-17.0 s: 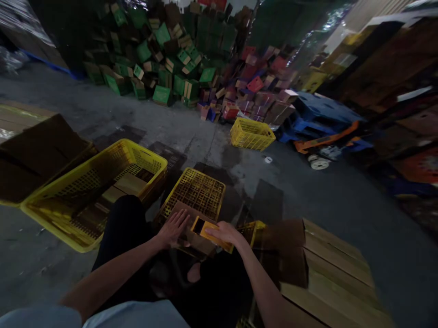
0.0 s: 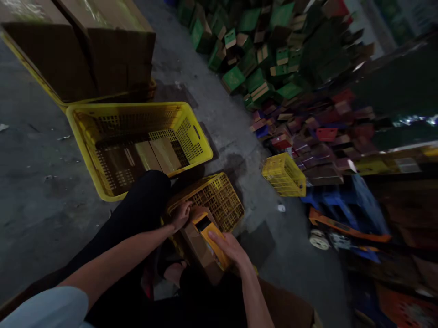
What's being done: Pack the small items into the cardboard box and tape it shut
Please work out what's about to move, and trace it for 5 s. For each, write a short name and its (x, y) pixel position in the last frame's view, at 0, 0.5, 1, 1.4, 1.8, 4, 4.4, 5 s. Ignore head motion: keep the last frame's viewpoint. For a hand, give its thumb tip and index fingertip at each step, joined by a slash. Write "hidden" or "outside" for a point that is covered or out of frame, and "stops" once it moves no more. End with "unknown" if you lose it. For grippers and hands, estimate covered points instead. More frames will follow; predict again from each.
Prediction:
yellow tape dispenser: (212, 239) (215, 241) (220, 246) (225, 253) (227, 260) hidden (218, 280) (221, 286)
small brown cardboard box: (204, 245) (205, 247) (210, 249) (210, 248) (210, 248) (203, 238) (195, 240) (195, 241)
left hand: (192, 208)/(196, 204) (199, 218)/(204, 212) (199, 235)/(208, 219) (198, 246)/(209, 221) (200, 258)/(213, 228) (195, 252)/(215, 231) (186, 261)/(207, 240) (188, 267)/(207, 245)
right hand: (210, 232)/(208, 240) (214, 235)/(214, 249) (219, 242)/(218, 253) (224, 247)/(222, 261) (225, 252)/(225, 264) unknown

